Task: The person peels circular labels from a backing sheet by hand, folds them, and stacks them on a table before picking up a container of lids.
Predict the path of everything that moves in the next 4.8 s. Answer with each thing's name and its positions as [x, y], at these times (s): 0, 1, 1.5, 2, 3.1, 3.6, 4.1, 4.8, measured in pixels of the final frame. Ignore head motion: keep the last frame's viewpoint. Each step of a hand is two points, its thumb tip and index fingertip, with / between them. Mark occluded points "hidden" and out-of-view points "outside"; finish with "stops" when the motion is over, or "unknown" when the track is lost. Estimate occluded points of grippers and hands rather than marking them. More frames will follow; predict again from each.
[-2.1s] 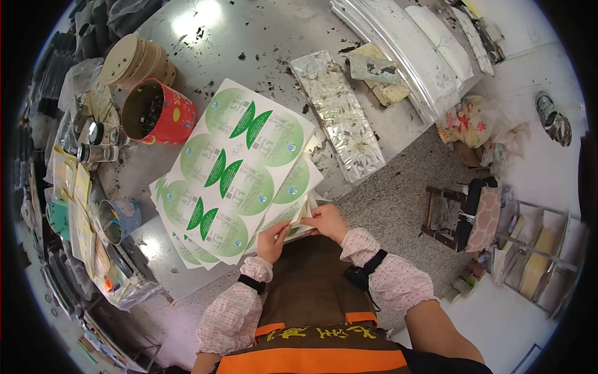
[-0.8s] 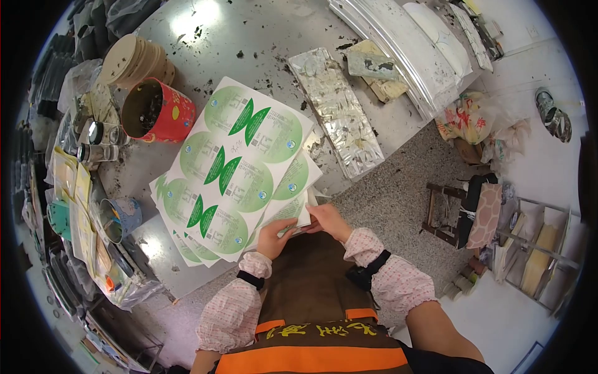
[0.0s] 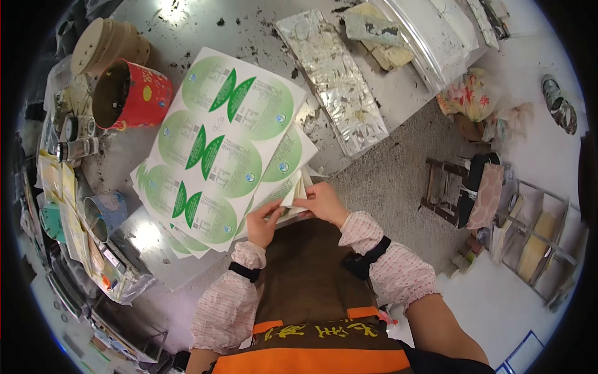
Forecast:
left hand: [281, 210]/[280, 201] [279, 211]/[280, 202] [279, 211]/[280, 202] [279, 211]/[279, 202] [280, 213]/[280, 204] [283, 215]/[282, 205] [285, 215]/[286, 206] [294, 206]/[296, 196]
right hand: [294, 201]/[297, 203] [296, 200]/[298, 204] [296, 199]/[298, 204] [298, 201]/[299, 204] [298, 201]/[299, 205] [299, 202]/[299, 206] [312, 194]/[310, 196] [313, 208]/[318, 196]

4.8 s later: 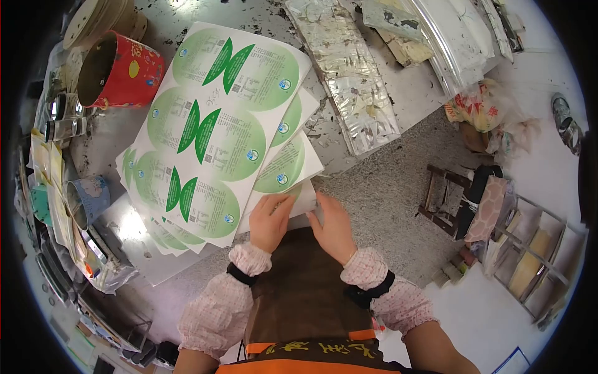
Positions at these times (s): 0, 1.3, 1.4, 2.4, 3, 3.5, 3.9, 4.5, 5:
right hand: [311, 211]/[318, 198] [308, 203]/[308, 200] [308, 204]/[307, 200] [321, 203]/[313, 190] [308, 207]/[310, 206] [305, 200]/[307, 201] [313, 191]/[315, 188] [300, 196]/[308, 194] [298, 197]/[306, 197]

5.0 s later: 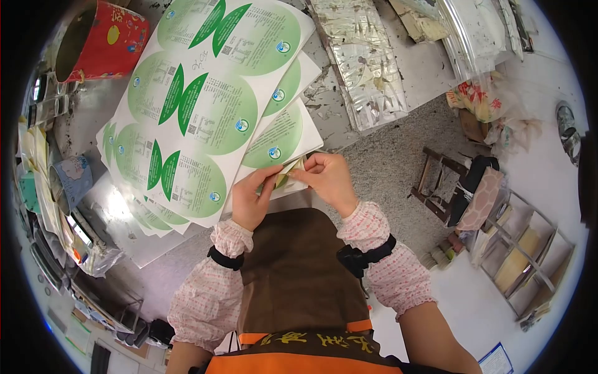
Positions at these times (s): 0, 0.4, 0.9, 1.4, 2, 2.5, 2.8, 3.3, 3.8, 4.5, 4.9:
left hand: [273, 178]/[277, 169] [278, 185]/[278, 178] [277, 187]/[281, 176] [274, 186]/[279, 176] [275, 184]/[279, 175] [278, 187]/[280, 176] [277, 187]/[280, 176] [277, 188]/[280, 176] [281, 190]/[290, 178] [287, 198]/[286, 175] [287, 199]/[286, 176]
right hand: [293, 174]/[301, 175] [293, 171]/[302, 174] [297, 176]/[301, 175] [297, 178]/[300, 177] [299, 179]/[302, 178] [298, 179]/[302, 179] [298, 180]/[301, 179] [306, 170]/[303, 170] [316, 181]/[315, 176] [300, 187]/[307, 179] [299, 187]/[307, 180]

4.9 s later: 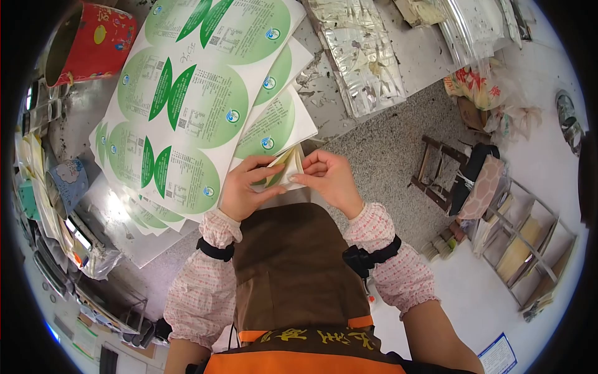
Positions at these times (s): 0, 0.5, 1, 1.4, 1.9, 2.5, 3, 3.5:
fanned stack of green label sheets: [189, 96] [188, 96] [188, 96] [187, 97] [189, 97] [195, 103] [189, 82] [190, 69]
thin batch of green label sheets: hidden hidden hidden hidden hidden hidden [209, 193] [182, 197]
left hand: [282, 191]/[280, 167] [277, 185]/[280, 167] [276, 187]/[278, 168] [276, 188]/[278, 168] [275, 186]/[279, 168] [257, 189]/[263, 174] [277, 222]/[274, 210] [181, 235]/[186, 236]
right hand: [295, 178]/[303, 170] [295, 178]/[302, 170] [296, 177]/[303, 170] [296, 177]/[303, 169] [297, 178]/[302, 168] [313, 111]/[284, 122] [253, 55]/[248, 33] [301, 146]/[312, 148]

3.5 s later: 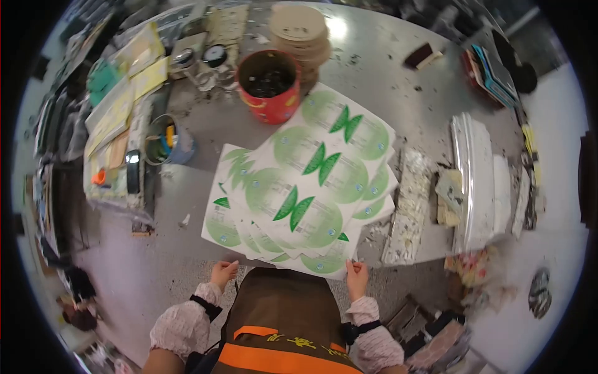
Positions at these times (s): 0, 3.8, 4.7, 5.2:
thin batch of green label sheets: [273, 245] [49, 239] hidden hidden
left hand: [236, 261]/[235, 263] [53, 244]/[54, 244] [58, 236]/[60, 234] [67, 233]/[69, 231]
right hand: [349, 262]/[352, 266] [67, 248]/[69, 249] [81, 280]/[84, 281] unknown

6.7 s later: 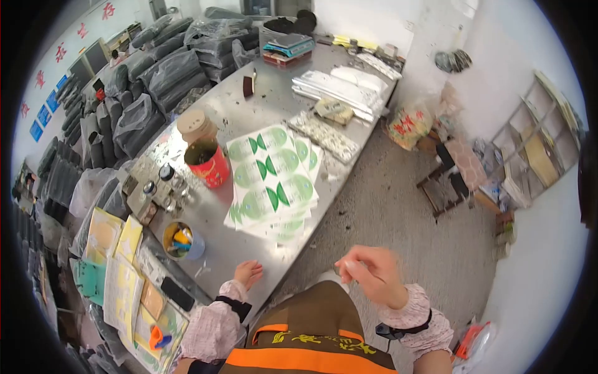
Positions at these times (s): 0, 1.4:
left hand: [255, 262]/[256, 263] [260, 226]/[254, 246]
right hand: [345, 265]/[345, 273] [302, 148]/[304, 143]

